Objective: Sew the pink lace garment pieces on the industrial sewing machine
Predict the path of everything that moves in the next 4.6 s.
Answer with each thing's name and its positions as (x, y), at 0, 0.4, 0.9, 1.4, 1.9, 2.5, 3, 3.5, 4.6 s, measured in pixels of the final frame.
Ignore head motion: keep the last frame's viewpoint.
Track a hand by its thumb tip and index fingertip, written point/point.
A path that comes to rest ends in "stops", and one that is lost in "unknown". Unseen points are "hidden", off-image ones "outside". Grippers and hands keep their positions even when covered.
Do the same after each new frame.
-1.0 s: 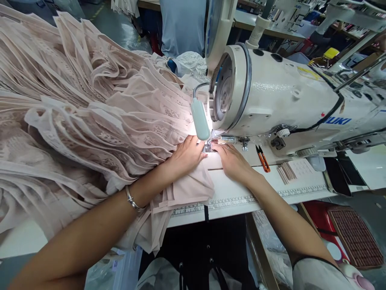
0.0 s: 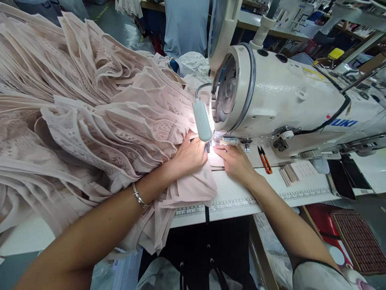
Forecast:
pink lace garment piece: (142, 153) (143, 149) (143, 150) (142, 149) (136, 138) (129, 135) stops
pink lace garment piece: (193, 188) (193, 188) (193, 188) (193, 188) (193, 188) (161, 159) (152, 156) (150, 155) (146, 156)
left hand: (203, 150)/(205, 149) (202, 150)/(204, 149) (202, 150)/(205, 149) (203, 150)/(204, 150) (189, 132)/(194, 133) (176, 212)/(162, 219) (191, 160)/(189, 160) (189, 170)/(197, 172) (196, 162)/(199, 162)
right hand: (226, 156)/(212, 150) (226, 156)/(211, 148) (225, 156)/(212, 147) (225, 154)/(212, 145) (226, 151)/(216, 145) (205, 172)/(205, 172) (214, 174)/(213, 175) (288, 166)/(293, 165) (227, 158)/(228, 161)

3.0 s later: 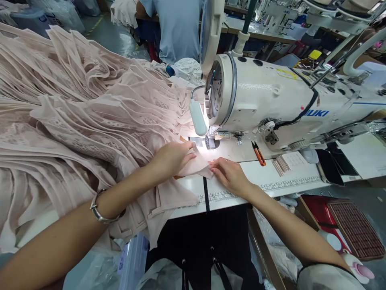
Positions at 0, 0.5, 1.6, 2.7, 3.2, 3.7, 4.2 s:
pink lace garment piece: (154, 153) (152, 153) (149, 154) (147, 160) (144, 160) (145, 158) (143, 156)
left hand: (190, 156)/(188, 156) (189, 166)/(196, 167) (195, 157)/(198, 158) (200, 157)/(210, 152) (204, 161)/(211, 155) (207, 159)/(211, 158) (208, 156)/(211, 154)
right hand: (212, 168)/(211, 169) (279, 156)/(284, 156) (223, 153)/(224, 155) (215, 148)/(216, 152) (214, 149)/(214, 154) (219, 152)/(208, 149) (219, 152)/(206, 146)

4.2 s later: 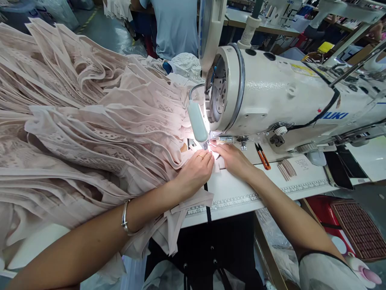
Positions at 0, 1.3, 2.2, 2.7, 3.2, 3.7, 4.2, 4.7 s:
pink lace garment piece: (139, 163) (140, 165) (136, 157) (136, 158) (137, 158) (137, 155) stops
small pink fastener tab: (218, 160) (216, 158) (211, 153) (211, 153) (211, 153) (211, 151) (207, 152) (210, 156)
left hand: (209, 160)/(212, 158) (205, 157)/(210, 153) (199, 154)/(202, 154) (204, 158)/(203, 160) (200, 157)/(206, 156) (198, 155)/(204, 155) (203, 151)/(201, 156) (199, 151)/(197, 160)
right hand: (220, 155)/(207, 149) (216, 152)/(207, 147) (224, 154)/(211, 153) (224, 154)/(211, 157) (220, 159)/(210, 164) (221, 158)/(208, 160) (221, 157)/(206, 154) (221, 155)/(207, 149)

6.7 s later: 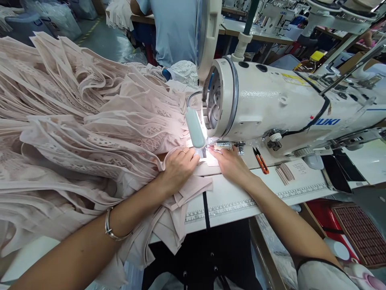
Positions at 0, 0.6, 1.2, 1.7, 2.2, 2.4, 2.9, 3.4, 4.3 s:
small pink fastener tab: hidden hidden hidden hidden hidden hidden hidden (313, 161) (212, 167)
left hand: (194, 156)/(193, 166) (189, 158)/(193, 161) (188, 158)/(193, 161) (187, 158)/(192, 160) (188, 158)/(191, 159) (190, 155)/(192, 158) (200, 169)/(198, 175) (202, 170)/(211, 168) (199, 171)/(208, 164)
right hand: (220, 158)/(207, 150) (221, 159)/(208, 153) (220, 159)/(207, 151) (220, 158)/(207, 150) (220, 157)/(209, 152) (226, 158)/(213, 153) (275, 160)/(281, 161) (312, 160)/(306, 158) (216, 162)/(218, 168)

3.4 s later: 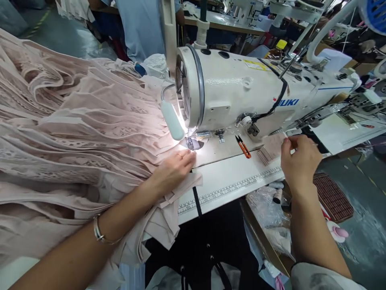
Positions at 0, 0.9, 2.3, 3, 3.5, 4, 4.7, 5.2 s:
pink lace garment piece: (133, 173) (127, 177) (125, 176) (126, 174) (124, 174) (124, 174) (115, 167) (116, 168)
small pink fastener tab: (285, 140) (198, 159) (202, 157) (201, 155) (200, 155) (200, 156) (196, 149) (194, 149)
left hand: (188, 163)/(197, 160) (185, 164)/(193, 156) (196, 163)/(200, 155) (192, 160)/(197, 155) (190, 159)/(196, 152) (188, 157)/(195, 151) (183, 151)/(188, 150) (187, 154)/(186, 159)
right hand: (283, 139)/(279, 139) (201, 154)/(204, 159) (204, 151)/(192, 149) (205, 149)/(191, 146) (201, 148)/(190, 146) (203, 149)/(192, 147) (208, 149)/(195, 149) (206, 150)/(195, 156)

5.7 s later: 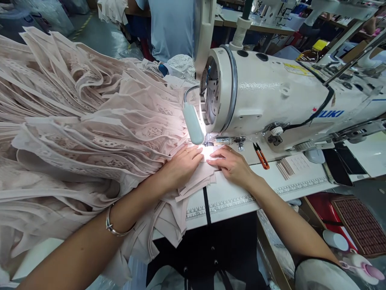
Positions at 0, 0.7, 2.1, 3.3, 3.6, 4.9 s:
pink lace garment piece: (131, 162) (132, 160) (137, 159) (137, 159) (137, 160) (124, 145)
pink lace garment piece: hidden hidden (193, 181) (193, 181) (193, 181) (184, 168)
small pink fastener tab: (209, 153) (207, 152) (212, 160) (213, 158) (212, 157) hidden
left hand: (196, 160)/(203, 160) (198, 157)/(203, 157) (203, 152)/(202, 144) (202, 153)/(201, 145) (202, 152)/(202, 143) (183, 168)/(176, 171)
right hand: (218, 160)/(207, 164) (219, 158)/(205, 160) (221, 154)/(212, 154) (222, 155)/(207, 149) (221, 155)/(207, 148) (206, 165)/(206, 168)

